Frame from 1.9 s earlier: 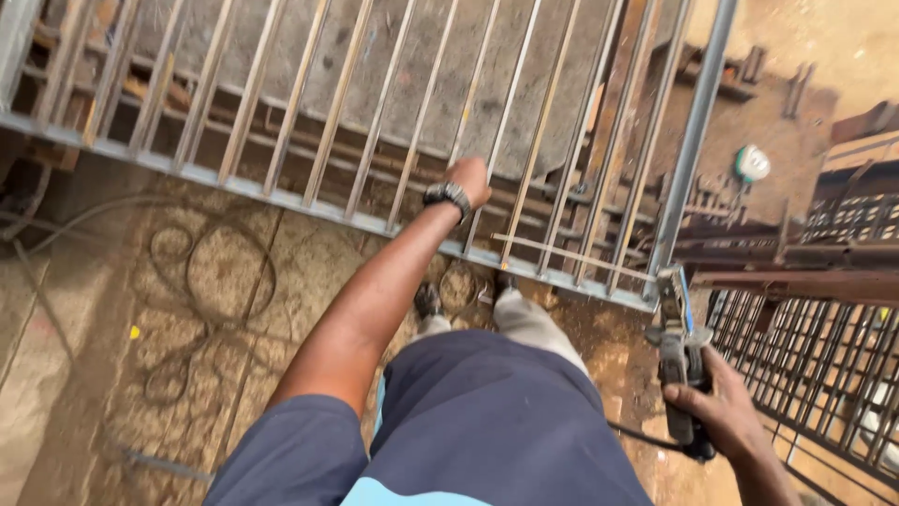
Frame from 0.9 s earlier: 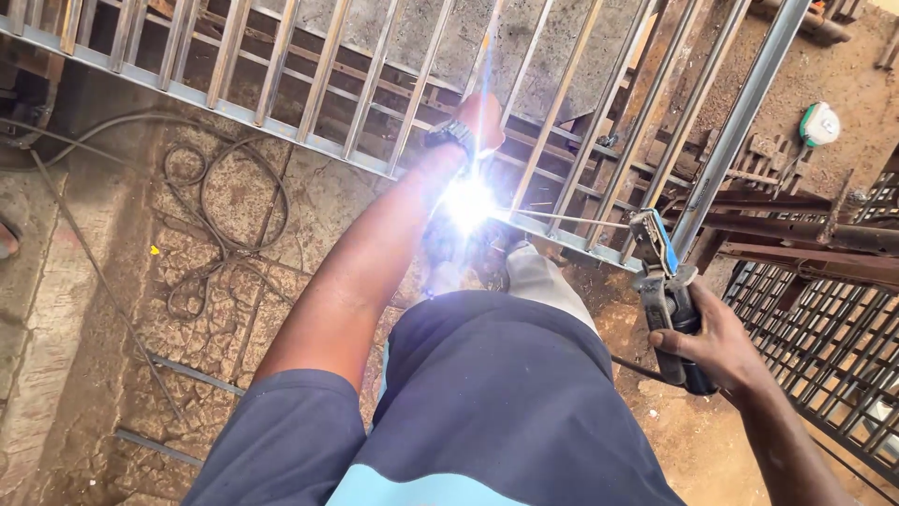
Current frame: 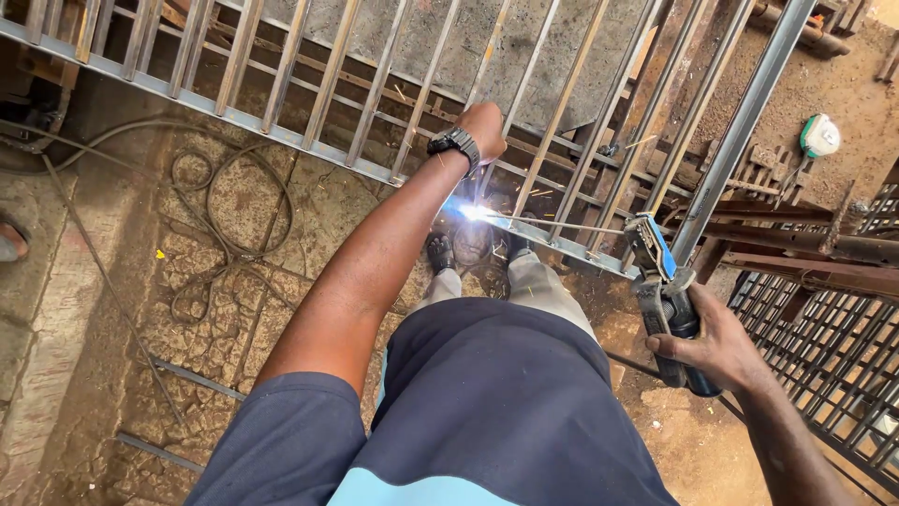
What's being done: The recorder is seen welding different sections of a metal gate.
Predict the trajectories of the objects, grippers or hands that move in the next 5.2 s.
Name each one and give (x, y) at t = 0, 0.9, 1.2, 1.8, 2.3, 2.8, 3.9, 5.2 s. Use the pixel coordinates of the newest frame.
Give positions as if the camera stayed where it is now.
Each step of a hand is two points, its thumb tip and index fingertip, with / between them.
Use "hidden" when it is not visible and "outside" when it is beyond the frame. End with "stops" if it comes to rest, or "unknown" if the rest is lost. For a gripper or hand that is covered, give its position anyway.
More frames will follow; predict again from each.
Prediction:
welding electrode holder with rod: (666, 304) (676, 307) (670, 314) (627, 309) (616, 299) (613, 292) (613, 285) (650, 348)
left hand: (493, 141)/(489, 135) (501, 144)/(494, 137) (474, 95)/(452, 95) (458, 121)/(460, 117) stops
right hand: (655, 345)/(673, 290) (659, 337)/(700, 292) (651, 345)/(676, 307) (605, 341)/(641, 299) (597, 331)/(644, 284) (598, 327)/(619, 294) (600, 314)/(622, 282) (618, 371)/(660, 335)

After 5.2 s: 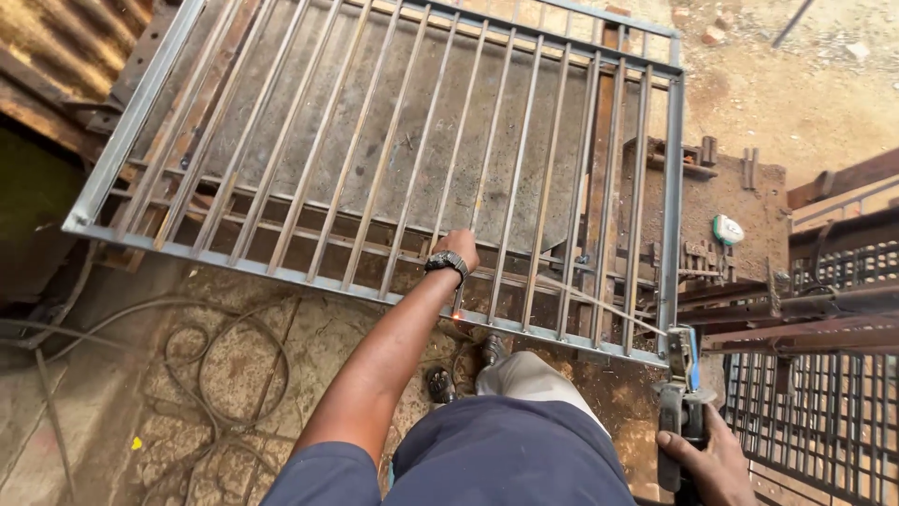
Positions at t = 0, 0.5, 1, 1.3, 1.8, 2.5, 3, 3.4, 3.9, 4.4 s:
welding electrode holder with rod: (680, 410) (651, 330) (609, 353) (594, 359) (579, 360) (581, 357) (584, 349) (591, 344) (597, 358) (560, 362)
left hand: (466, 252)/(465, 249) (436, 243)/(428, 242) (445, 249)/(433, 248) (441, 245)/(432, 244) (438, 245)/(429, 244) (433, 244)/(429, 245) (438, 248)/(429, 244) (438, 247)/(434, 247) (440, 245)/(435, 244) (409, 237)/(399, 230)
right hand: (662, 437)/(683, 399) (636, 349)/(651, 324) (596, 391)/(612, 348) (584, 391)/(600, 351) (570, 390)/(587, 356) (573, 392)/(591, 361) (579, 381)/(594, 356) (588, 358)/(594, 352) (591, 378)/(621, 344) (546, 385)/(574, 361)

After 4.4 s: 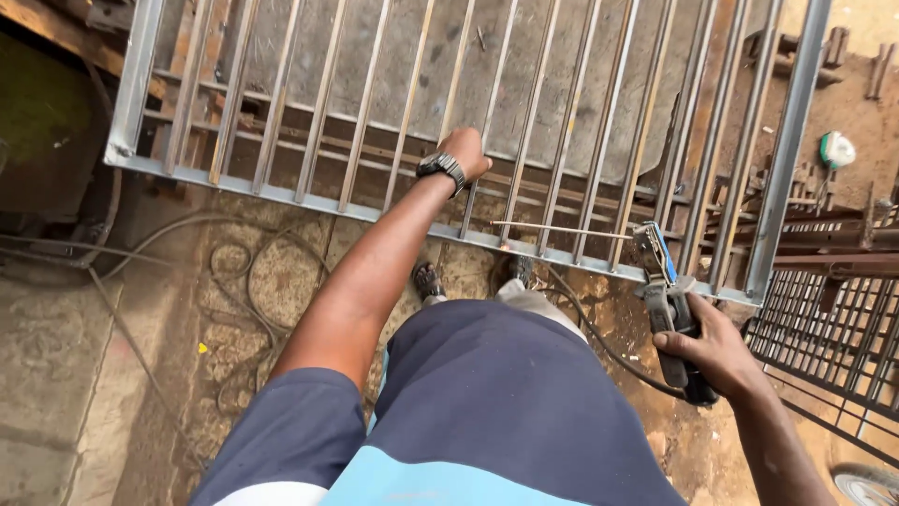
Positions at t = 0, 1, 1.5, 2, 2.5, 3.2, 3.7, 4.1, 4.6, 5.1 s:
welding electrode holder with rod: (667, 309) (639, 289) (643, 278) (648, 273) (652, 272) (610, 284) (596, 279) (593, 279) (600, 265) (601, 261)
left hand: (489, 164)/(475, 155) (477, 159)/(475, 156) (480, 160)/(475, 156) (480, 161)/(476, 155) (489, 164)/(476, 158) (450, 145)/(437, 147) (442, 145)/(439, 143) stops
right hand: (659, 336)/(675, 305) (639, 320)/(648, 282) (639, 307)/(652, 271) (644, 295)/(654, 271) (650, 297)/(659, 260) (600, 311)/(618, 279) (585, 311)/(603, 273) (584, 308)/(603, 273) (599, 294)/(619, 249) (600, 282)/(609, 261)

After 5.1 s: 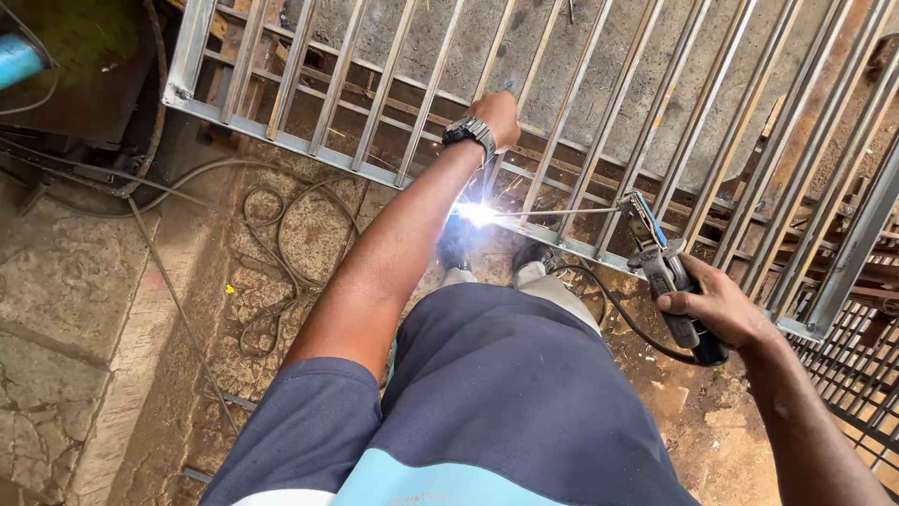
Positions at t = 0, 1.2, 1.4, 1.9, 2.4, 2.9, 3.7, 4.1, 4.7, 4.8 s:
welding electrode holder with rod: (664, 275) (659, 262) (638, 266) (565, 347) (599, 312) (615, 303) (597, 283) (595, 278) (601, 274) (604, 271)
left hand: (506, 128)/(504, 125) (465, 125)/(447, 127) (469, 131)/(454, 133) (468, 139)/(455, 134) stops
right hand: (664, 299)/(670, 275) (648, 288)/(652, 255) (619, 291)/(638, 255) (537, 363)/(579, 336) (576, 329)/(602, 298) (595, 335)/(627, 288) (584, 319)/(610, 273) (584, 316)/(603, 286) (586, 308)/(608, 281) (593, 302)/(611, 280)

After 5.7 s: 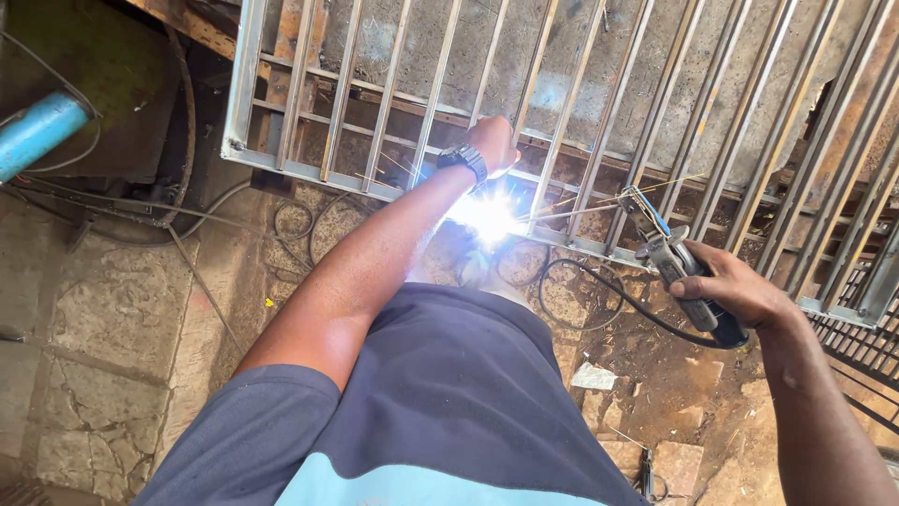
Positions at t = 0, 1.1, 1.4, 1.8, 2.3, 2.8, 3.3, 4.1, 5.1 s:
welding electrode holder with rod: (676, 266) (617, 281) (612, 278) (606, 276) (611, 266) (616, 262) (625, 242) (587, 259) (559, 252)
left hand: (515, 156)/(504, 149) (475, 137)/(462, 131) (474, 137)/(464, 134) (473, 135)/(464, 134) (478, 136)/(468, 132) (477, 136)/(465, 131) (478, 133)/(467, 133) (432, 135)/(412, 131) (431, 147)/(420, 144)
right hand: (675, 288)/(674, 258) (603, 314)/(623, 270) (600, 308)/(629, 264) (599, 310)/(614, 267) (605, 302)/(619, 264) (607, 293)/(622, 255) (625, 263)/(623, 235) (584, 289)/(589, 255) (546, 274)/(568, 247)

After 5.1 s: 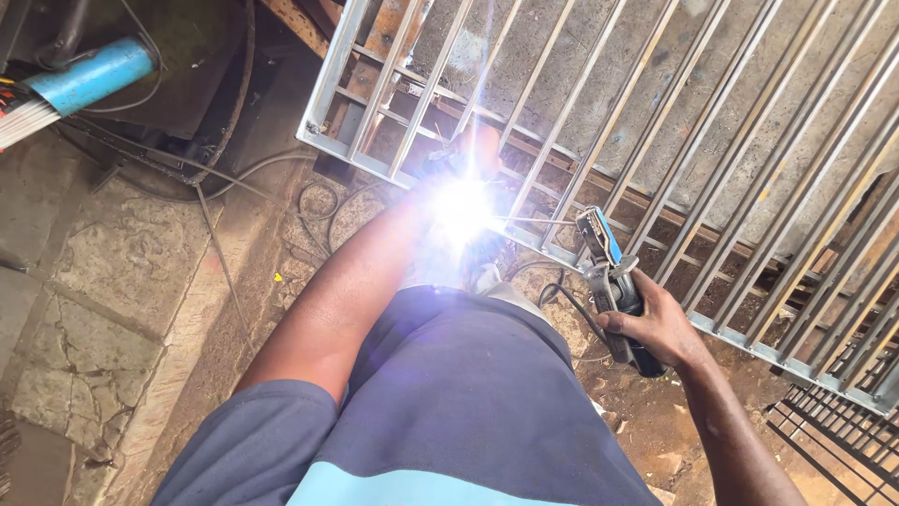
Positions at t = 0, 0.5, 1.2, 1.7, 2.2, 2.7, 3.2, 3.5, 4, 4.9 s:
welding electrode holder with rod: (614, 292) (608, 289) (623, 278) (628, 274) (629, 286) (560, 331) (539, 349) (560, 334) (560, 310) (549, 282)
left hand: (497, 164)/(486, 159) (494, 162)/(487, 156) (498, 163)/(486, 157) (495, 159)/(489, 156) (484, 134)/(468, 135) (458, 132)/(447, 131) stops
right hand: (602, 313)/(619, 288) (594, 327)/(615, 288) (620, 298)/(627, 268) (627, 295)/(628, 264) (620, 313)/(627, 280) (532, 346)/(570, 316) (507, 360)/(561, 334) (528, 350)/(577, 321) (527, 337)/(575, 298) (532, 310)/(557, 274)

